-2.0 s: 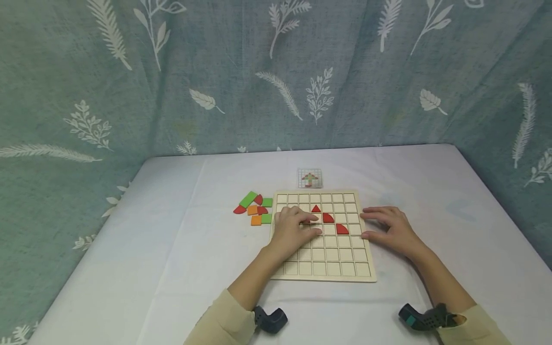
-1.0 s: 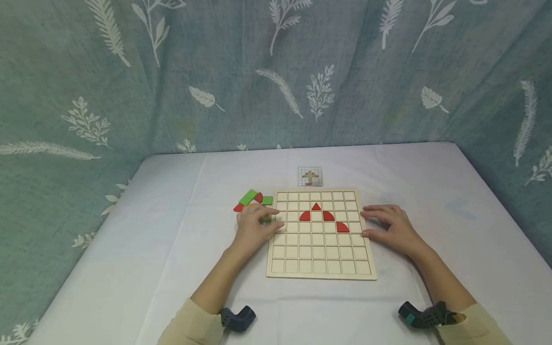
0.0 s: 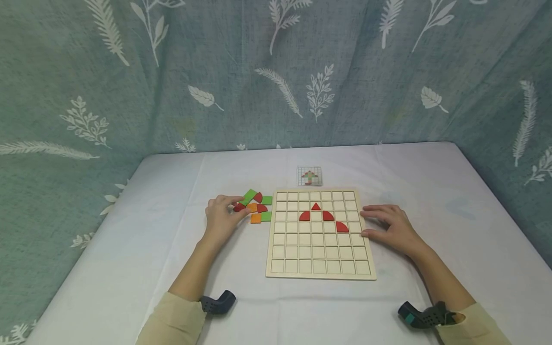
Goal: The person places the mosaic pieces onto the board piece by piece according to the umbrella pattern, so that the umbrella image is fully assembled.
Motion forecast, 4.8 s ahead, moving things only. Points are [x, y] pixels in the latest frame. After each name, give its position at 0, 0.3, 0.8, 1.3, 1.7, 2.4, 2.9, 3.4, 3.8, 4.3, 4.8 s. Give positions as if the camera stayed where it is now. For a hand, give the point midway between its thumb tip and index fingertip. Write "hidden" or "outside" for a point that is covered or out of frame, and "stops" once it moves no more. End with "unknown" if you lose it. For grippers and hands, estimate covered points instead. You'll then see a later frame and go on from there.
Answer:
red quarter-circle tile: [239, 207] [239, 208] [239, 206] [238, 207] [235, 210] [236, 212] [245, 214] [258, 217] [269, 219] [283, 223] [291, 226]
left hand: [238, 204] [230, 205] [232, 205] [232, 207] [227, 207] [231, 211] [240, 213] [253, 216] [264, 219] [278, 223] [286, 225]

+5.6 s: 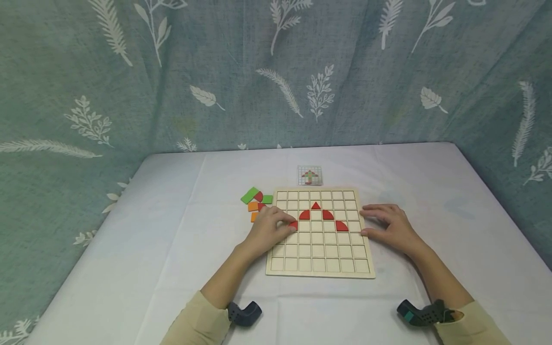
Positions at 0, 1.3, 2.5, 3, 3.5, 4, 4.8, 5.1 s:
left hand: [285, 225] [253, 208] stops

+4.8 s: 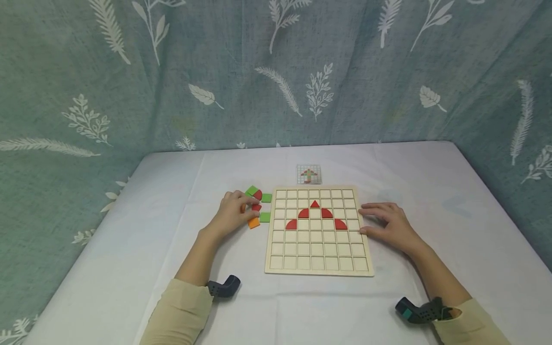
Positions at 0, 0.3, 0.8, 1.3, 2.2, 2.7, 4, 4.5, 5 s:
red quarter-circle tile: [256, 207] [256, 208] [256, 209] [255, 209] [269, 215] [287, 225] [305, 262] stops
left hand: [249, 208] [250, 209] [249, 209] [249, 209] [261, 217] [279, 227] [299, 262] stops

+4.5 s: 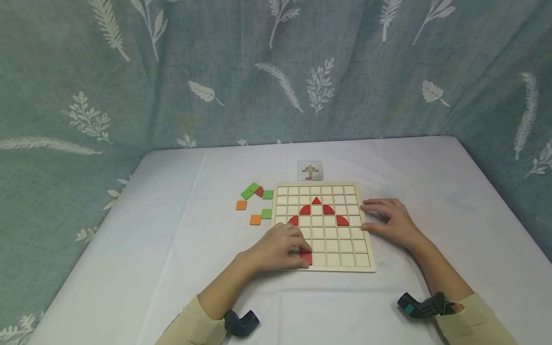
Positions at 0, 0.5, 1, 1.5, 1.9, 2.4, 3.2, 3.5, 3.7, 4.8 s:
orange square tile: [255, 219] [255, 219] [255, 219] [255, 219] [255, 219] [255, 219] [255, 219] [255, 219] [254, 219] [273, 219]
left hand: [299, 258] [300, 258] [294, 254] [283, 250] [274, 243] [262, 232] [247, 220] [246, 219] [246, 219] [265, 220]

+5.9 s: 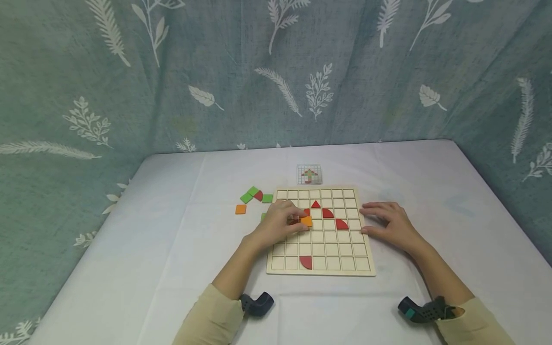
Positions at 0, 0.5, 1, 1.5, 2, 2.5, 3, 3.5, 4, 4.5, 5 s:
orange square tile: [306, 221] [317, 224] stops
red quarter-circle tile: [259, 196] [259, 196] [259, 196] [259, 196] [259, 196] [259, 196] [259, 196] [259, 197] [256, 204] [255, 209] [255, 216]
left hand: [297, 223] [307, 225] [307, 225] [301, 222] [284, 220] [260, 208] [252, 193] [253, 196] [251, 203] [247, 209] [249, 216]

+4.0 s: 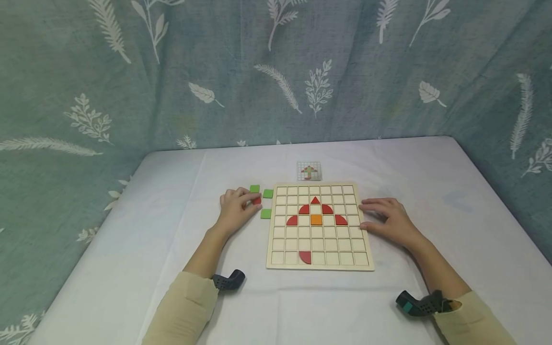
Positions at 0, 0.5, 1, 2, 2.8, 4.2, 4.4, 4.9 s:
red quarter-circle tile: [256, 200] [255, 205] [255, 212] [276, 225] [300, 239] [318, 257] stops
left hand: [251, 199] [247, 205] [249, 212] [270, 226] [292, 242] [308, 259] [307, 259] [301, 255]

